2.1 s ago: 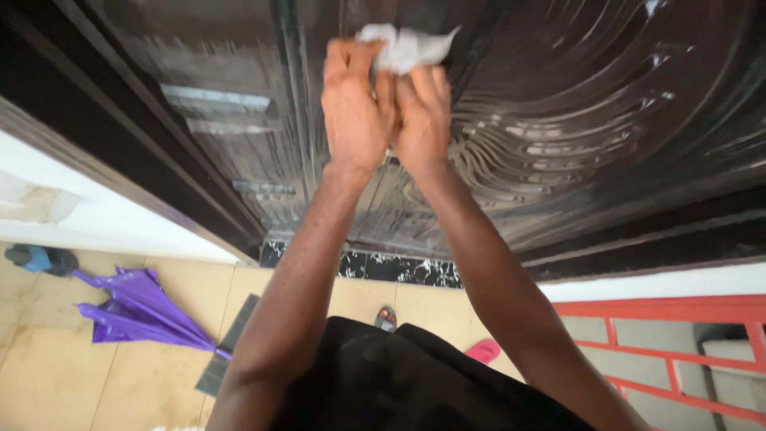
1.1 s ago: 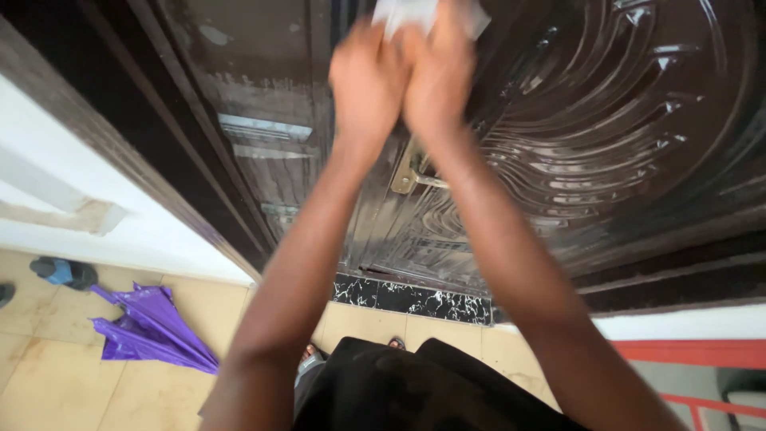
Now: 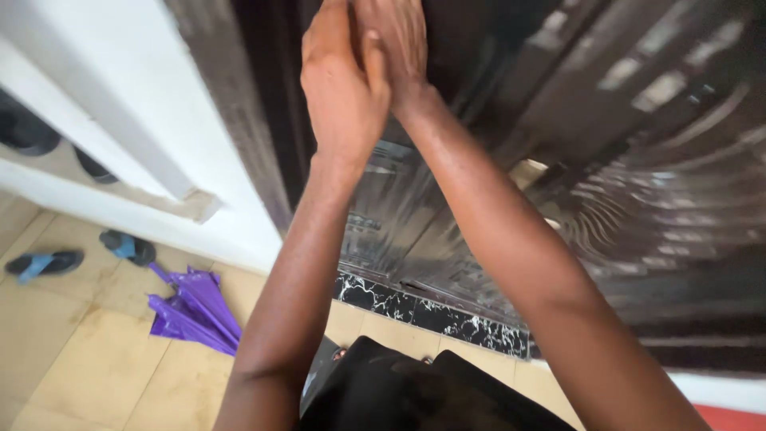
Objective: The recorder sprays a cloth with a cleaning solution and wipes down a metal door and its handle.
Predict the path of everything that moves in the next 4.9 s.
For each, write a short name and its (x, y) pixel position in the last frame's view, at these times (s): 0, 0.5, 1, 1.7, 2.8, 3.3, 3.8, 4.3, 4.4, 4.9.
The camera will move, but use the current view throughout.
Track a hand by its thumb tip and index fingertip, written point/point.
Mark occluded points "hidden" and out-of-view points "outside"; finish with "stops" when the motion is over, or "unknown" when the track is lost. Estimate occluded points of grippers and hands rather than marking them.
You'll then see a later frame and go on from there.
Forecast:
white cloth: hidden (333, 109) (369, 77) (448, 129) (401, 177) (358, 174) (355, 184) (355, 192) (353, 196) (344, 236)
left hand: (365, 40)/outside (359, 133)/(323, 109) (396, 130)/(362, 88) (468, 185)/(447, 133) (396, 184)/(392, 174) (365, 178)/(348, 176) (367, 187)/(347, 184) (365, 198)/(340, 200) (362, 203)/(338, 205) (352, 242)/(337, 244)
right hand: (341, 30)/(344, 3) (339, 140)/(332, 122) (375, 118)/(371, 86) (426, 161)/(409, 131) (408, 197)/(403, 192) (395, 239)/(390, 237) (384, 226)/(379, 225) (383, 231)/(380, 238) (385, 240)/(382, 245) (375, 274)/(376, 279)

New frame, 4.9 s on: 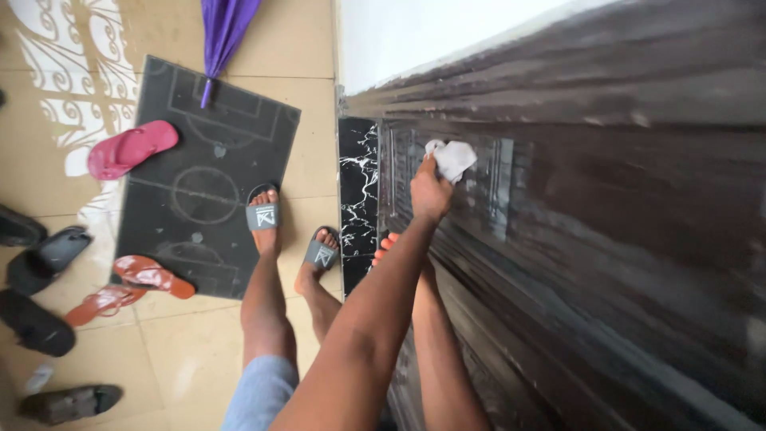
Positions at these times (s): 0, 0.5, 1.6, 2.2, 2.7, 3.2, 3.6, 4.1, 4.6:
white cloth: (451, 159) (435, 155) outside outside outside outside hidden outside outside
left hand: (444, 176)/(433, 150) (430, 169)/(426, 154) outside outside outside unknown
right hand: (405, 233)/(396, 231) (413, 225)/(407, 220) outside outside outside outside unknown

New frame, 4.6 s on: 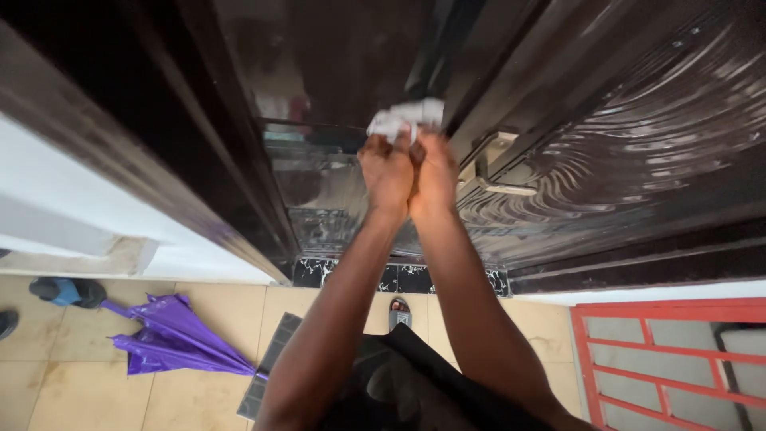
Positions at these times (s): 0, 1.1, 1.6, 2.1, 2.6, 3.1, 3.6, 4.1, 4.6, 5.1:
white cloth: (405, 120) (394, 19) (389, 88) (471, 58) (462, 97) (439, 128) (552, 62) (497, 117) (524, 113) (544, 131)
left hand: (406, 125)/(393, 134) (384, 25)/(357, 34) (371, 103)/(374, 96) (435, 87)/(450, 71) (437, 124)/(448, 101) (414, 148)/(424, 131) (519, 72)/(536, 50) (475, 139)/(488, 120) (504, 134)/(516, 121) (527, 163)/(538, 145)
right hand: (425, 135)/(426, 126) (397, 63)/(402, 17) (391, 116)/(384, 90) (455, 100)/(459, 77) (456, 129)/(465, 103) (440, 149)/(440, 130) (547, 73)/(560, 58) (501, 135)/(505, 125) (531, 132)/(532, 114) (535, 151)/(538, 139)

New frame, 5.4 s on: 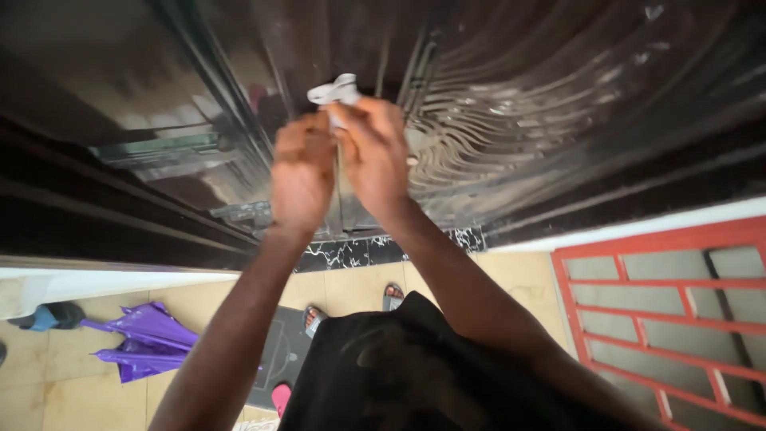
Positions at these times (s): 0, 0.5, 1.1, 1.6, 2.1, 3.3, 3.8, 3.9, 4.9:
white cloth: (335, 93) (343, 134) (346, 153) (365, 152) (375, 153) (417, 168) (348, 152) (358, 149) (389, 98)
left hand: (330, 151)/(334, 129) (335, 150)/(335, 135) (351, 164)/(348, 158) (365, 161)/(354, 163) (395, 163)/(387, 167) (431, 191)/(433, 186) (363, 180)/(366, 175) (354, 174)/(359, 170) (412, 137)/(410, 128)
right hand: (352, 133)/(334, 104) (348, 152)/(347, 128) (360, 161)/(362, 145) (378, 167)/(379, 151) (402, 160)/(407, 151) (431, 177)/(428, 155) (351, 159)/(365, 143) (364, 154)/(372, 142) (406, 116)/(394, 88)

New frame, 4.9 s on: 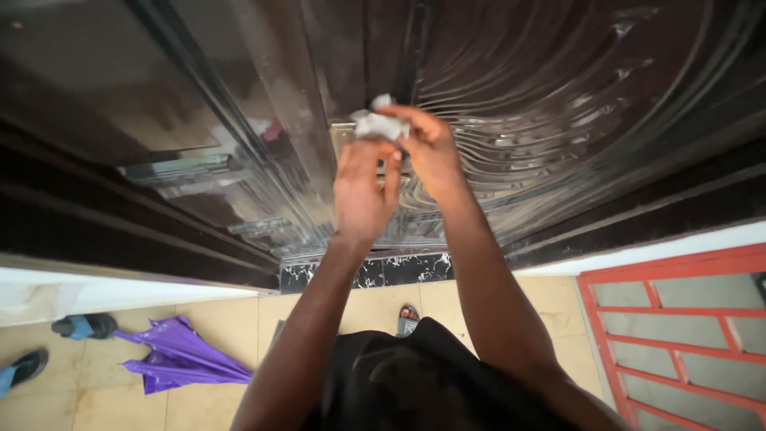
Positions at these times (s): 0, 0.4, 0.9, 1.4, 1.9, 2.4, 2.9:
white cloth: (379, 122) (385, 141) (397, 96) (422, 99) (412, 145) (444, 110) (573, 60)
left hand: (394, 158)/(392, 149) (380, 161)/(378, 153) (410, 138)/(400, 102) (443, 139)/(429, 99) (441, 145)/(434, 141) (447, 131)/(440, 127) (527, 97)/(522, 98)
right hand: (396, 138)/(384, 113) (393, 152)/(384, 133) (406, 120)/(403, 96) (441, 118)/(428, 102) (438, 141)/(429, 134) (429, 146)/(429, 123) (488, 94)/(561, 57)

